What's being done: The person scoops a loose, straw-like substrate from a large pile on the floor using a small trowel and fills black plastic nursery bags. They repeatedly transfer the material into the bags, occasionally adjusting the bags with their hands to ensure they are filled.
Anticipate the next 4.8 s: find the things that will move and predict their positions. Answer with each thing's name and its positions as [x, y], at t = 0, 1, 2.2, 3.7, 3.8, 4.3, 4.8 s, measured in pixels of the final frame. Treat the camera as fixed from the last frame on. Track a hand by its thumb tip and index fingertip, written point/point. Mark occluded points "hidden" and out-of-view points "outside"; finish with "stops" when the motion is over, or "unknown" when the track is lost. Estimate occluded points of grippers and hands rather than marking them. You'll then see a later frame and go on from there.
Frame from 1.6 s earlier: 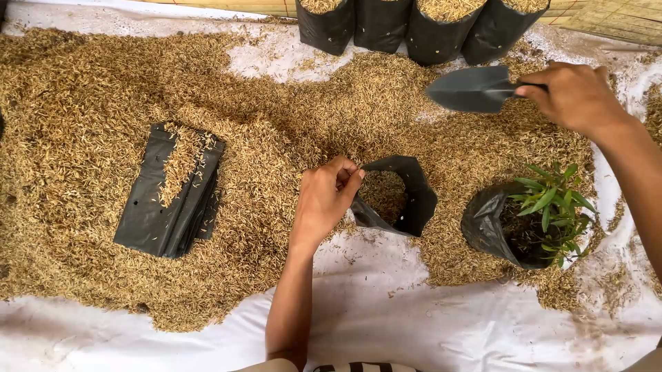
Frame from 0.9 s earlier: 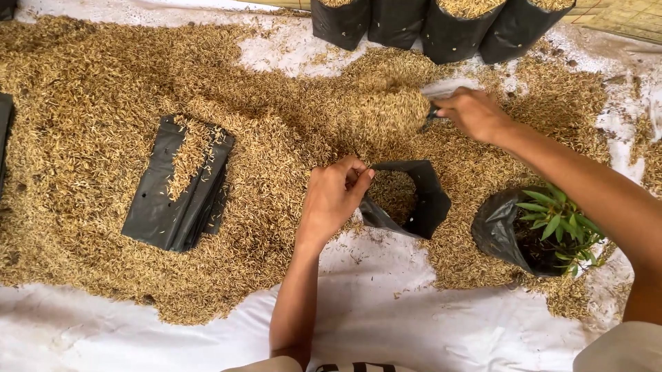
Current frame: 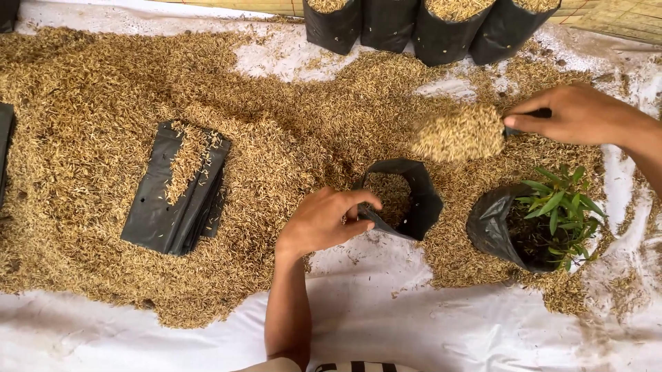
dark garden trowel: [486, 129] [463, 117] [403, 87] [480, 140] [467, 163] [495, 158] [513, 192]
left hand: [367, 221]/[380, 205] [367, 216]/[377, 209] [368, 221]/[378, 212] [366, 220]/[375, 217] [366, 221]/[377, 218] [385, 189]/[383, 187] [376, 172]/[390, 182]
right hand: [514, 121]/[510, 117] [507, 106]/[507, 96] [439, 90]/[428, 78] [519, 134]/[516, 126] [501, 152]/[499, 145] [543, 130]/[531, 120] [477, 189]/[493, 167]

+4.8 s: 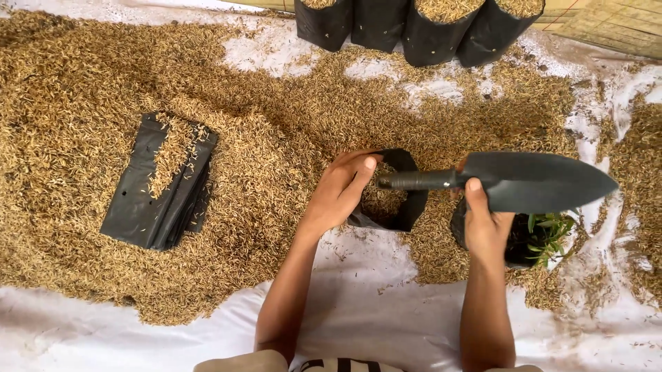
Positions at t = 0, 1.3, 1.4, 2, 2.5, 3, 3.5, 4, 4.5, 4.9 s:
dark garden trowel: [502, 181] [440, 186] [444, 188] [442, 194] [416, 198] [431, 212] [421, 202] [428, 202] [433, 187] [437, 190]
left hand: [371, 161]/[383, 172] [356, 174]/[360, 160] [357, 172]/[361, 161] [360, 164]/[363, 157] [368, 158]/[372, 156] [354, 169]/[356, 162] [352, 168]/[358, 159] [368, 172]/[380, 153] [372, 169]/[378, 152] [375, 167]/[378, 150]
right hand: [468, 178]/[483, 157] [429, 187]/[432, 194] [436, 182]/[437, 192] [424, 176]/[425, 183] [394, 186]/[396, 192] [408, 204]/[409, 207] [404, 199]/[407, 201] [408, 188]/[410, 190] [416, 183]/[420, 184] [421, 180]/[428, 190]

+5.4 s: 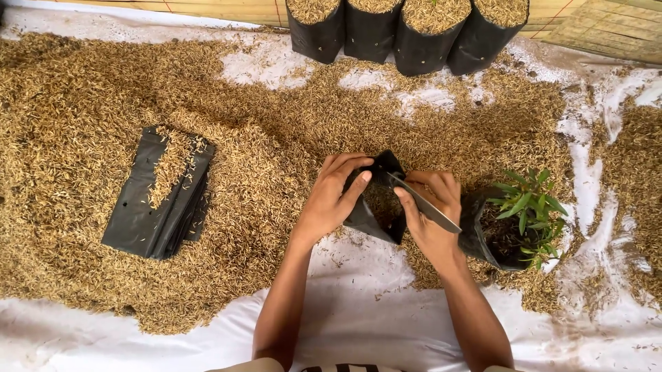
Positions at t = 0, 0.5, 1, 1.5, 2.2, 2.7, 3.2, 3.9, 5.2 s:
dark garden trowel: [416, 198] [399, 207] [407, 240] [414, 228] [436, 212] [426, 186] [410, 200] [420, 213] [416, 210]
left hand: [367, 175]/[371, 164] [355, 197]/[372, 166] [345, 195]/[364, 164] [344, 197]/[363, 163] [343, 196]/[363, 166] [346, 193]/[364, 168] stops
right hand: [397, 186]/[401, 195] [380, 198]/[385, 204] [389, 232]/[387, 229] [409, 230]/[404, 230] [419, 209]/[427, 213] [412, 182]/[418, 177] [391, 186]/[395, 193] [402, 202]/[403, 204] [401, 209]/[402, 207]

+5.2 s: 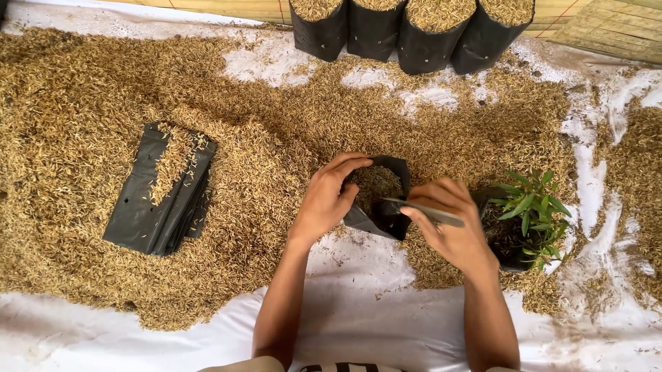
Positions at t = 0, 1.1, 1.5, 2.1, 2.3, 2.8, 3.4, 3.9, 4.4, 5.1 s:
dark garden trowel: [419, 210] [403, 88] [376, 64] [357, 69] [355, 82] [399, 75] [416, 80] [444, 98] [434, 96] [380, 99]
left hand: [349, 189]/[368, 164] [329, 191]/[351, 180] [329, 192]/[352, 180] [333, 193]/[353, 183] [333, 192]/[354, 184] [332, 194]/[353, 184] [333, 192]/[354, 184] [331, 192]/[353, 181] [331, 192]/[352, 173] [346, 188]/[350, 177]
right hand: [404, 208]/[404, 206] [440, 106]/[430, 76] [414, 87]/[394, 57] [378, 82]/[370, 61] [388, 93]/[374, 73] [421, 96]/[420, 73] [430, 98]/[432, 80] [465, 113]/[464, 107] [453, 113]/[452, 105] [396, 109]/[387, 96]

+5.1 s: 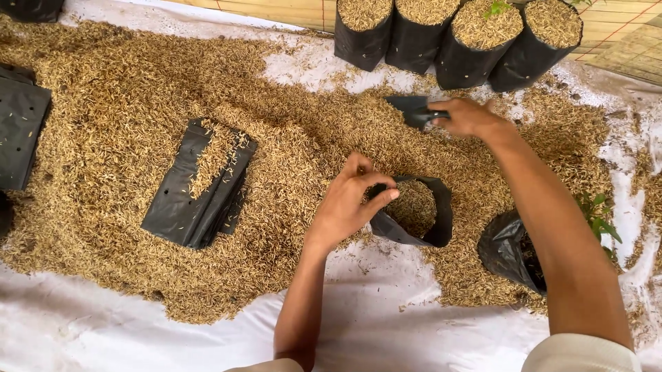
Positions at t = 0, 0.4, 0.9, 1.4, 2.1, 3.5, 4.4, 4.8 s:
dark garden trowel: [418, 111] [423, 106] [467, 138] [449, 193] [468, 129] [381, 97] [460, 125] [480, 177]
left hand: [387, 195]/[391, 185] [379, 237]/[393, 221] [378, 235]/[388, 234] [379, 231]/[392, 223] [378, 226]/[388, 223] [379, 228]/[392, 224] [409, 209]/[395, 168] [426, 245]/[391, 190]
right hand: [434, 121]/[425, 108] [437, 107]/[439, 104] [497, 136]/[490, 128] [477, 184]/[476, 178] [493, 92]/[482, 91] [399, 106]/[390, 92] [480, 112]/[483, 113] [512, 165]/[516, 167]

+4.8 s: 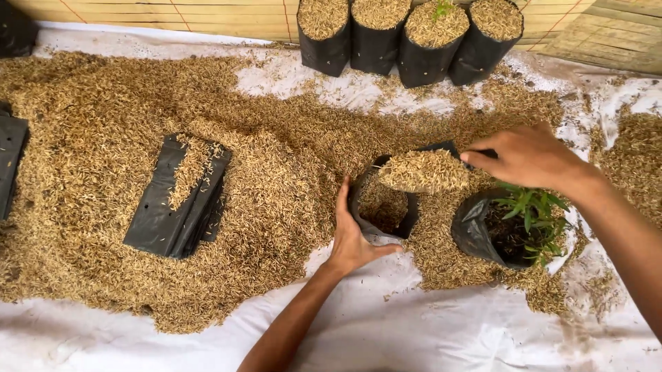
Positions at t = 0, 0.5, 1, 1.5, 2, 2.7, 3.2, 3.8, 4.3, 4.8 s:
dark garden trowel: [443, 163] [421, 196] [479, 225] [391, 240] [402, 190] [393, 195] [420, 182] [465, 196] [437, 172] [413, 79]
open black plastic nursery bag: [383, 202] [385, 197] [378, 190] [336, 170] [324, 165] [332, 166] [358, 178] [392, 183] [394, 185] [390, 188]
left hand: [398, 232]/[359, 182] [396, 232]/[349, 180] [391, 225]/[340, 178] [361, 207]/[293, 173] [347, 195]/[305, 162] [354, 198]/[304, 167] [376, 212]/[318, 174] [404, 218]/[359, 168] [360, 195]/[358, 153] [363, 183]/[367, 154]
right hand: [470, 149]/[476, 151] [441, 195]/[464, 173] [501, 258]/[515, 228] [407, 264]/[408, 255] [404, 201]/[398, 199] [404, 207]/[400, 209] [434, 202]/[438, 195] [497, 214]/[503, 195] [498, 172]/[476, 151] [456, 78]/[442, 59]

